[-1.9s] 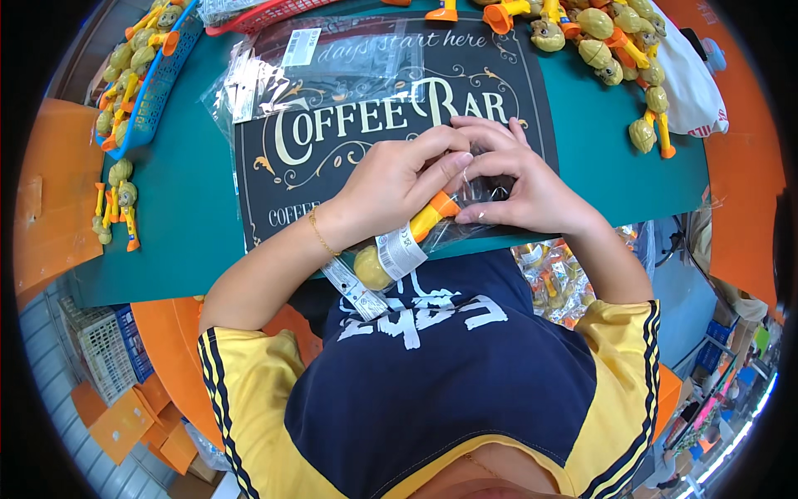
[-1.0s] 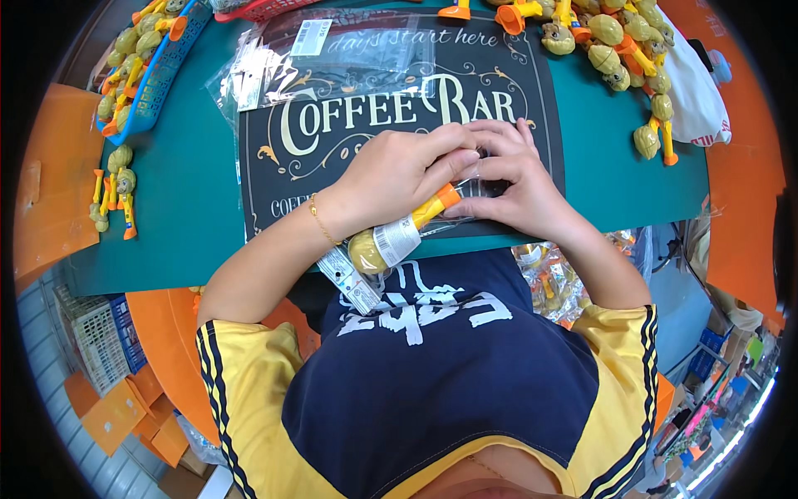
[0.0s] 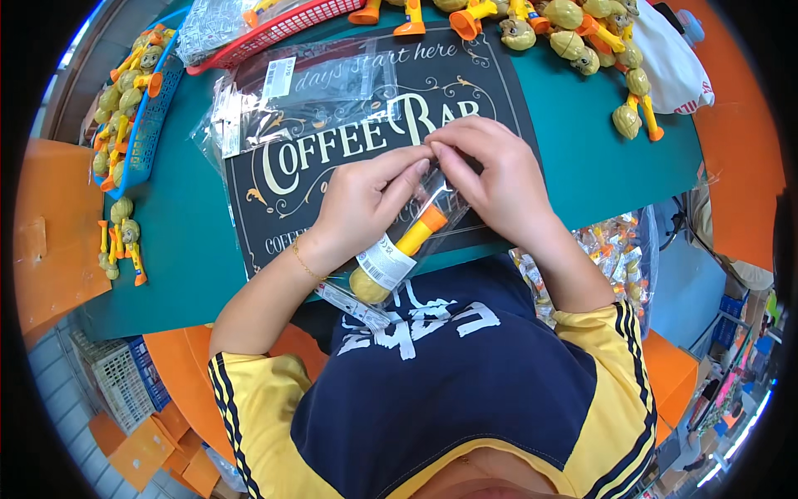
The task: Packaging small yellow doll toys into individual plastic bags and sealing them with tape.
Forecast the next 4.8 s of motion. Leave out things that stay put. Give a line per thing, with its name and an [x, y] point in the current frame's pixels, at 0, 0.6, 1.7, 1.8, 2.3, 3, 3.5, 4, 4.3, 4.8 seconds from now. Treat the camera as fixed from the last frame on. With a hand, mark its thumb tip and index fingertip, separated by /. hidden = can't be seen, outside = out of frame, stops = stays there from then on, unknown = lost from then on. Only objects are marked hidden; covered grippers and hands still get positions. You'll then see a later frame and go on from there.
yellow doll toy in clear plastic bag: [399, 247] [404, 243] [415, 232] [413, 232] [413, 219] [417, 226] [419, 222] [417, 226] [412, 223] [416, 229]
left hand: [419, 169]/[430, 154] [416, 163]/[426, 154] [390, 146]/[395, 139] [388, 145]/[396, 137] [384, 141]/[385, 135] [406, 167]/[401, 154] [383, 149]/[386, 141] [393, 162]/[388, 149] [385, 145]/[383, 143] [400, 163]/[392, 156]
right hand: [442, 153]/[438, 139] [515, 113]/[510, 108] [473, 191]/[456, 173] [458, 181]/[443, 164] [455, 172]/[448, 154] [439, 196]/[442, 146] [461, 175]/[469, 173] [449, 163]/[451, 158] [460, 161]/[465, 155] [434, 201]/[440, 166]

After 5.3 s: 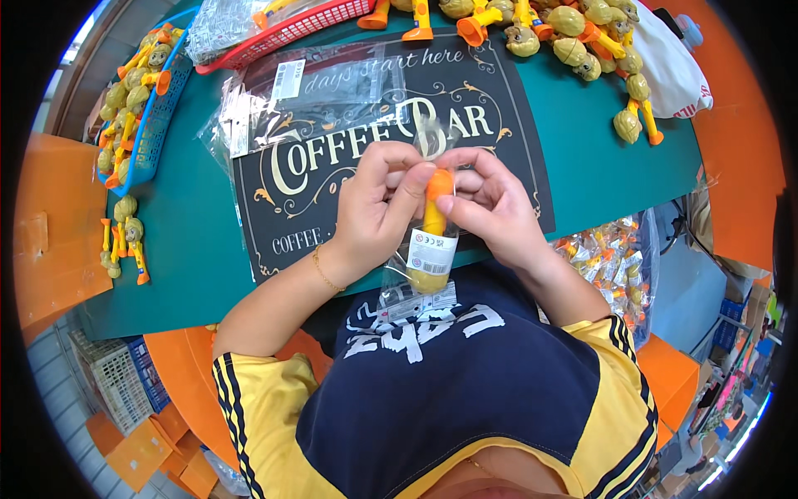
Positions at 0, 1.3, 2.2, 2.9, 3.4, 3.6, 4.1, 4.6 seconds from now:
yellow doll toy in clear plastic bag: [430, 233] [434, 223] [438, 227] [438, 219] [445, 225] [439, 222] [441, 220] [430, 216]
left hand: [422, 176]/[414, 165] [396, 160]/[399, 152] [396, 152]/[393, 143] [405, 150]/[412, 141] [418, 163]/[429, 150] [405, 158]/[417, 146] [398, 160]/[390, 172] [387, 142]/[375, 152]
right hand: [441, 202]/[437, 165] [472, 175]/[465, 156] [459, 165]/[440, 149] [476, 157]/[461, 135] [481, 160]/[459, 144] [482, 163]/[461, 149] [493, 171]/[478, 178] [492, 168]/[475, 178]

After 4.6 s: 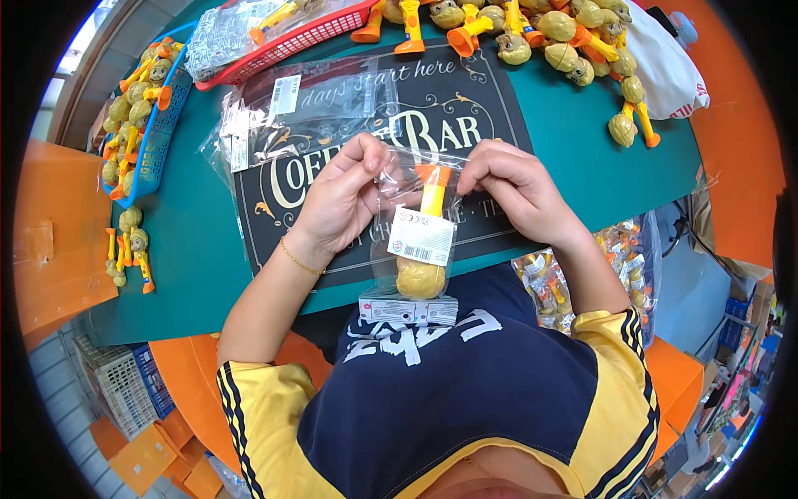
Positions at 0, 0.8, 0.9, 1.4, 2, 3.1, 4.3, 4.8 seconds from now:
yellow doll toy in clear plastic bag: [425, 228] [438, 235] [434, 236] [435, 235] [403, 217] [370, 216] [377, 221] [383, 246]
left hand: [382, 157]/[370, 167] [397, 172]/[394, 183] [396, 169]/[400, 169] [398, 166]/[413, 179] [365, 168]/[373, 180] [362, 242]/[349, 202] [374, 241]/[365, 218] [382, 267]/[372, 229]
right hand: [485, 180]/[468, 190] [457, 187]/[442, 154] [440, 197]/[430, 166] [437, 207]/[438, 169] [460, 227]/[447, 143] [425, 218]/[401, 185] [430, 184]/[423, 178] [436, 249]/[426, 224]

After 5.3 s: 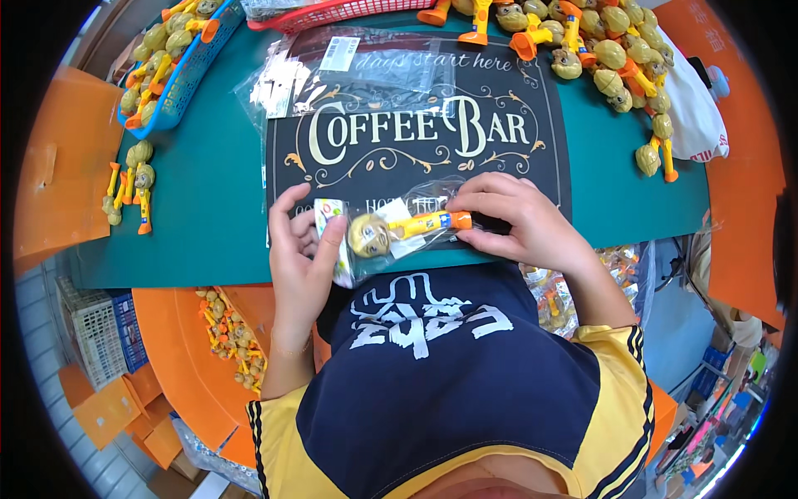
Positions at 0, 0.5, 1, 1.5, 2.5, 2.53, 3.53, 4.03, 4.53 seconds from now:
yellow doll toy in clear plastic bag: [401, 228] [391, 238] [364, 223] [408, 235] [400, 224] [400, 222] [400, 240] [389, 235] [587, 289]
left hand: [341, 219]/[318, 197] [320, 242]/[311, 228] [290, 235]/[283, 228] [326, 233]/[321, 220] [382, 256]/[378, 219] [383, 256]/[377, 219] [369, 268]/[367, 221] [321, 271]/[326, 267] [350, 260]/[349, 256]
right hand: [468, 236]/[458, 208] [473, 224]/[467, 165] [504, 162]/[499, 158] [467, 179]/[466, 169] [473, 224]/[477, 223] [472, 224]/[477, 222] [455, 255]/[452, 225] [451, 251]/[449, 226] [627, 304]/[629, 290]

